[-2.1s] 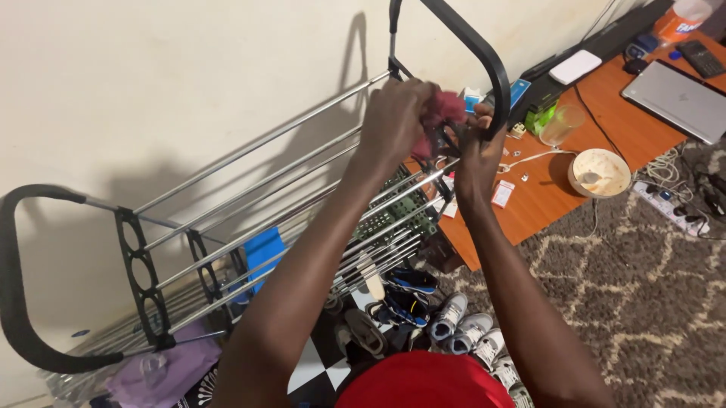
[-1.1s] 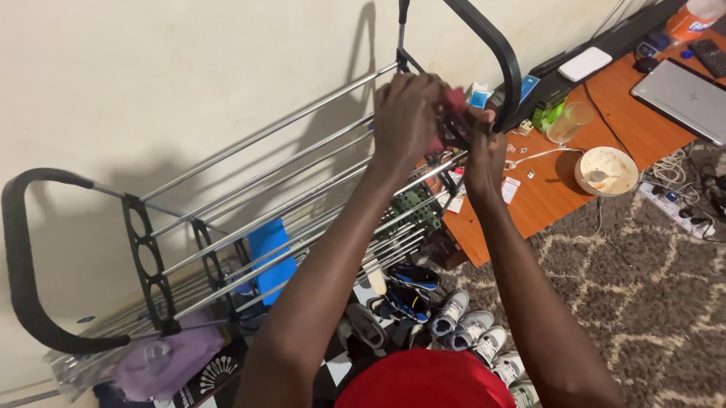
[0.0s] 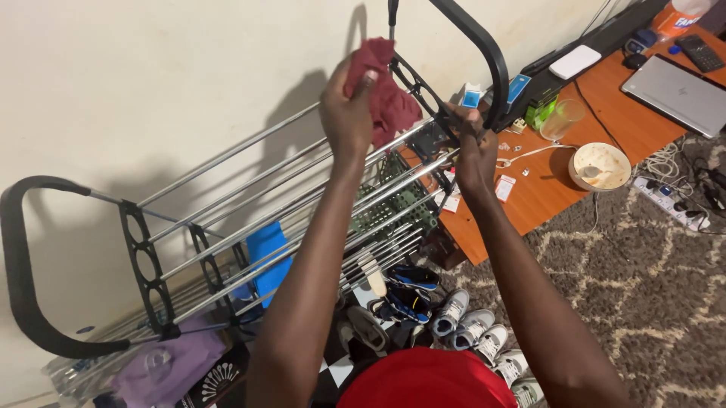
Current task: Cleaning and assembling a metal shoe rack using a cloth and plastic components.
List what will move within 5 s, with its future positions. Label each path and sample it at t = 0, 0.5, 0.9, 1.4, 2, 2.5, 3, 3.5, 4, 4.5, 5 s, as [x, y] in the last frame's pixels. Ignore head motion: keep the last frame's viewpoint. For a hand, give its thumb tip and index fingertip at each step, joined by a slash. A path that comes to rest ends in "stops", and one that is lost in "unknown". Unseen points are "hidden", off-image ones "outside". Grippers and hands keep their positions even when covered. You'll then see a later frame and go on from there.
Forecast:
dark red cloth: [383, 93] [359, 113] [365, 148] [393, 151] [390, 154] [504, 137] [528, 130] [684, 127] [489, 60] [460, 65] [412, 27]
left hand: [372, 78]/[366, 54] [335, 112]/[348, 99] [334, 140]/[358, 121] [302, 157]/[358, 141] [364, 146]/[370, 121] [503, 199]/[488, 130] [510, 166]/[479, 111] [493, 139]/[487, 123] [508, 127]/[505, 107] [513, 152]/[506, 153] [500, 138]/[504, 107]
right hand: [477, 111]/[446, 106] [488, 139]/[509, 123] [444, 142]/[451, 123] [433, 140]/[443, 134] [397, 191]/[415, 164] [509, 171]/[480, 127] [530, 147]/[535, 119] outside [463, 96]/[533, 41] [483, 54]/[499, 52] [415, 11]/[426, 20]

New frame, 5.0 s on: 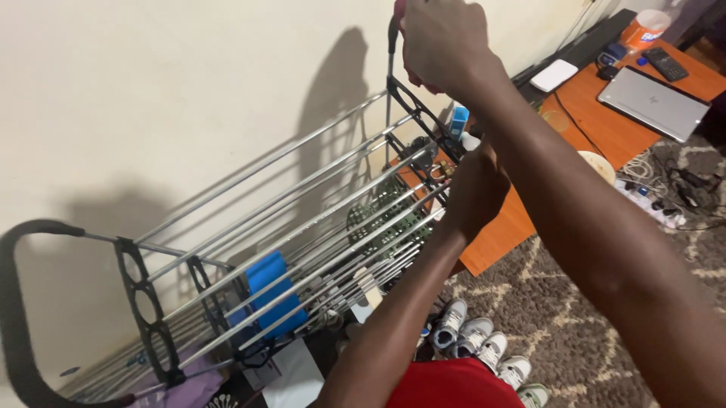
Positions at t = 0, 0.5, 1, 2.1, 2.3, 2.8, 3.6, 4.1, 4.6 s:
dark red cloth: [406, 51] [449, 11] [447, 13] [455, 73] [467, 85] [471, 125] [424, 50] [413, 60] [404, 64]
left hand: [499, 154]/[500, 125] [496, 163]/[497, 155] [505, 153]/[502, 150] [510, 147]/[488, 127] [518, 128]/[482, 82] [492, 148]/[463, 106] [452, 165]/[430, 178] [457, 163]/[438, 174] [453, 165]/[437, 183]
right hand: [409, 36]/[420, 44] [394, 37]/[396, 23] [389, 48]/[393, 41] [477, 62]/[480, 46] [503, 89]/[497, 58] [498, 142]/[502, 109] [432, 31]/[444, 26] [383, 44]/[381, 31] [384, 54]/[387, 56]

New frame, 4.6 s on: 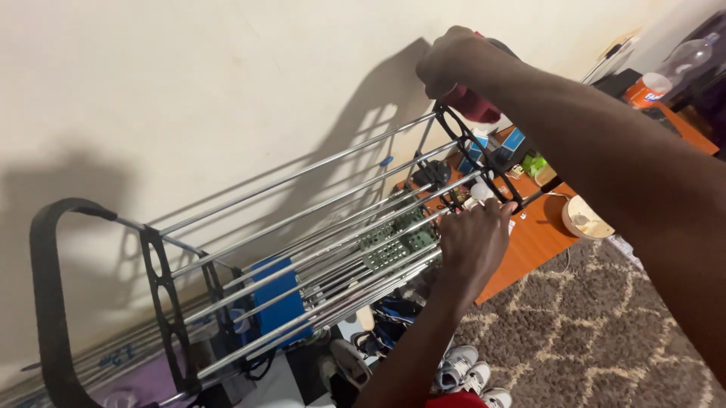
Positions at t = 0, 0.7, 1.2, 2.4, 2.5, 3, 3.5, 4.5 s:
dark red cloth: [471, 104] [464, 113] hidden [556, 181] [542, 184] [532, 194] [551, 215] [497, 234]
left hand: [512, 212]/[486, 226] [506, 213]/[482, 218] [507, 213]/[482, 225] [504, 218]/[481, 229] [496, 219]/[477, 237] [500, 221]/[478, 233] [503, 214]/[481, 218] [501, 211]/[477, 221]
right hand: [453, 91]/[453, 93] [427, 83]/[437, 84] unknown

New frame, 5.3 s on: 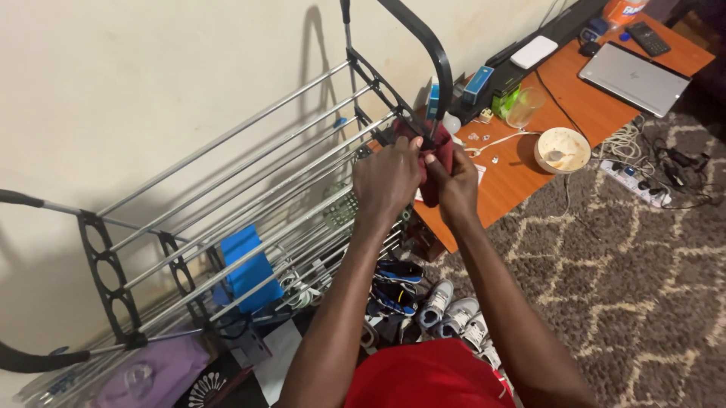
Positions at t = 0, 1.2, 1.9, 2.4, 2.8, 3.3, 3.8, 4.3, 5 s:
dark red cloth: [437, 161] [432, 170] [457, 206] [386, 252] [372, 247] [370, 256] [410, 242] [411, 210] [386, 225]
left hand: [420, 145]/[404, 162] [424, 148]/[408, 163] [426, 230]/[426, 223] [373, 239]/[368, 225] [348, 238]/[345, 235] [339, 246]/[338, 246] [379, 242]/[387, 243] [406, 229]/[419, 225] [368, 254]/[376, 256]
right hand: [430, 158]/[431, 148] [445, 156]/[433, 142] [482, 203]/[474, 180] [418, 229]/[396, 228] [389, 248]/[386, 226] [393, 240]/[390, 234] [433, 224]/[426, 220] [417, 208]/[444, 190] [398, 222]/[385, 198]

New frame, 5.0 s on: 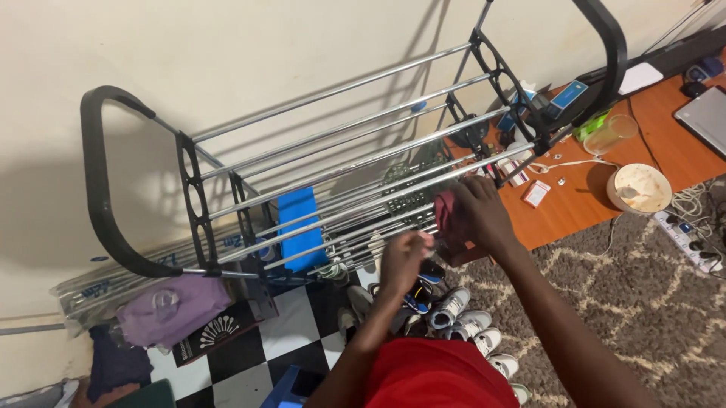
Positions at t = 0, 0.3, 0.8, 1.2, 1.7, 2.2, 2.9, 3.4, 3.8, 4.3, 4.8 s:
dark red cloth: [446, 213] [444, 214] [378, 226] [449, 204] [379, 231] [422, 212] [452, 195] [381, 223] [381, 230] [326, 264] [314, 274]
left hand: [421, 235]/[426, 240] [367, 226]/[361, 222] [369, 224]/[362, 233] [368, 222]/[361, 234] [365, 224]/[360, 233] [363, 224]/[360, 230] [369, 218]/[366, 225] [341, 238]/[340, 227] [278, 273]/[254, 268] [272, 269]/[272, 260] [278, 266]/[274, 262]
right hand: [458, 214]/[454, 186] [448, 209]/[449, 189] [388, 221]/[390, 208] [445, 194]/[455, 189] [389, 223]/[391, 214] [423, 211]/[428, 196] [455, 191]/[457, 180] [390, 222]/[389, 207] [387, 239]/[384, 212] [323, 258]/[326, 241] [308, 264]/[308, 249]

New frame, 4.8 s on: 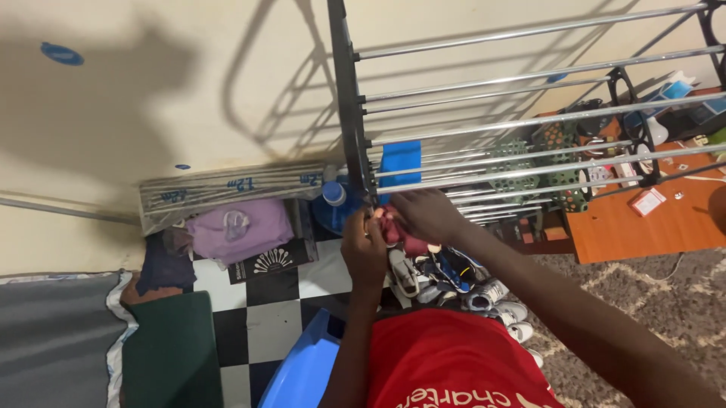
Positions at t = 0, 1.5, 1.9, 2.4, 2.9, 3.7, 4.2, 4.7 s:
dark red cloth: [399, 232] [467, 200] [404, 184] [384, 189] [484, 172] [392, 195] [524, 171] [554, 179]
left hand: [374, 216]/[369, 211] [368, 213]/[364, 214] [369, 212]/[364, 211] [360, 174]/[360, 165] [366, 169]/[366, 165] [364, 172]/[368, 171] [354, 174]/[357, 172] [349, 173]/[356, 175]
right hand: [397, 221]/[398, 205] [476, 188]/[467, 186] [400, 175]/[398, 163] [379, 181]/[381, 166] [472, 168]/[481, 156] [379, 189]/[384, 175] [510, 170]/[510, 158] [546, 173]/[546, 151]

